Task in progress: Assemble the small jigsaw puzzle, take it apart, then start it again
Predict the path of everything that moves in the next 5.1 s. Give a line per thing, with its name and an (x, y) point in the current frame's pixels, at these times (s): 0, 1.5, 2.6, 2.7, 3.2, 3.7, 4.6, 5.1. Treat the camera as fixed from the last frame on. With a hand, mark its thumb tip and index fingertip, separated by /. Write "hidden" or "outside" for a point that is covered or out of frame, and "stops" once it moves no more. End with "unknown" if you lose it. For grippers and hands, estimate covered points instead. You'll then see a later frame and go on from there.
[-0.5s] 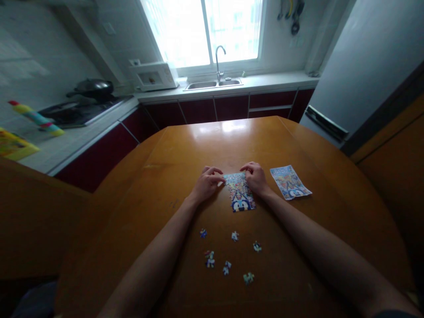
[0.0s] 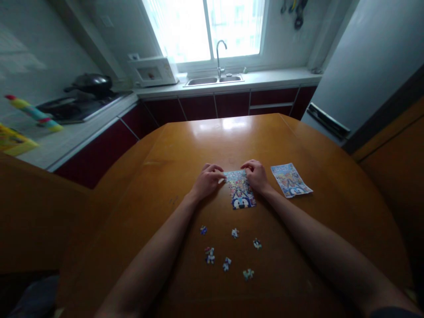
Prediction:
green and yellow jigsaw piece: (248, 274) (248, 274) (242, 228) (238, 197) (226, 182) stops
right hand: (247, 168)/(241, 170) (241, 169)/(237, 167) (248, 229)/(244, 236) (242, 198)/(238, 202) (228, 181)/(227, 184) (233, 184)/(226, 187) stops

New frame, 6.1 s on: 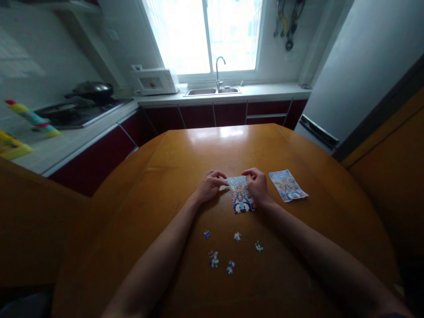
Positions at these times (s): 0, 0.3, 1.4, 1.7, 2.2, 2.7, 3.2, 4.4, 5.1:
dark green and white jigsaw piece: (259, 246) (259, 246) (235, 197) (227, 191) stops
right hand: (247, 176)/(241, 175) (251, 216)/(245, 220) (238, 198)/(236, 199) (230, 190)/(227, 192) (235, 192)/(229, 194) (235, 193)/(228, 194) (235, 194)/(228, 197) (242, 185)/(235, 188) (233, 193)/(229, 197)

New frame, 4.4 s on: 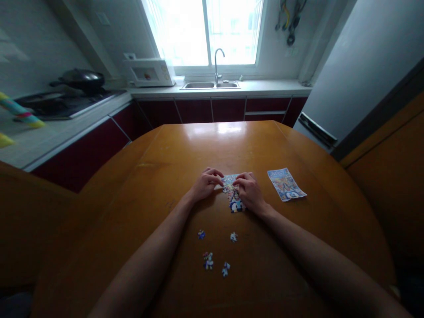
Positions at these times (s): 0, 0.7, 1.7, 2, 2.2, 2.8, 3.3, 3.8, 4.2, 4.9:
reddish multicolored jigsaw piece: (208, 256) (208, 256) (208, 256) (208, 256) (208, 256) (208, 256) (208, 256) (209, 255) (209, 253) (229, 193)
right hand: (239, 183)/(232, 187) (230, 192)/(225, 195) (241, 183)/(233, 182) (241, 183)/(234, 183) (240, 183)/(233, 183) (240, 184)/(233, 183) (215, 223)/(210, 229) (210, 253)/(212, 253) (210, 251)/(212, 248) (227, 191)/(226, 194)

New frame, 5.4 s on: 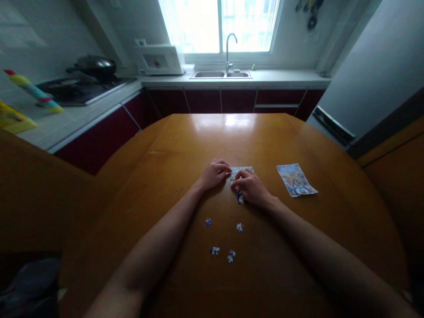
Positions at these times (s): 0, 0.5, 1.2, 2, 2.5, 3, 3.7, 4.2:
left hand: (226, 171)/(231, 174) (232, 174)/(236, 173) (233, 182)/(237, 176) (234, 183)/(238, 172) (234, 183)/(238, 172) (232, 172)/(235, 168) (235, 179)/(237, 170) (234, 182)/(238, 168)
right hand: (238, 185)/(232, 190) (242, 181)/(236, 183) (240, 184)/(234, 188) (237, 184)/(235, 189) (239, 184)/(235, 188) (251, 174)/(241, 174) (254, 172)/(246, 172) (253, 172)/(245, 173)

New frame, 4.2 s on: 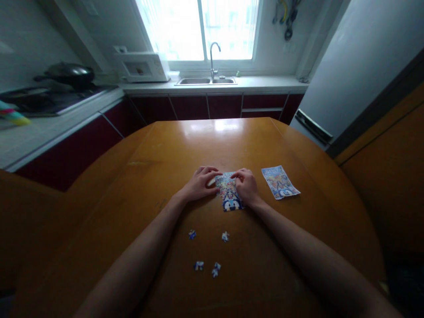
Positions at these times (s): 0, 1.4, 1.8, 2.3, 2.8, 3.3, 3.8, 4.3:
left hand: (219, 189)/(223, 175) (217, 179)/(220, 172) stops
right hand: (238, 178)/(231, 179) (223, 199)/(218, 202) (232, 228)/(231, 234) (225, 235)/(224, 237) (235, 221)/(232, 224) (227, 236)/(225, 238) (223, 233)/(220, 235) (224, 237)/(217, 237)

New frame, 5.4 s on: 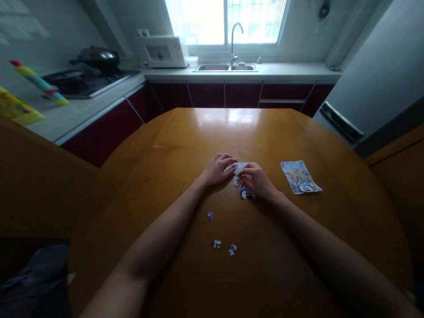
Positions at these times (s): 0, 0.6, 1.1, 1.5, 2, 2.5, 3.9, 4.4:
left hand: (235, 169)/(238, 163) (235, 168)/(238, 163) (238, 175)/(238, 174) (233, 186)/(237, 182) (234, 186)/(239, 185) (227, 183)/(239, 186) (228, 182)/(239, 188) (226, 177)/(235, 177)
right hand: (240, 177)/(237, 178) (239, 181)/(237, 182) (254, 167)/(248, 166) (248, 171)/(243, 170) (249, 170)/(244, 170) (250, 170)/(245, 170) (253, 170)/(246, 169) (231, 239)/(228, 240)

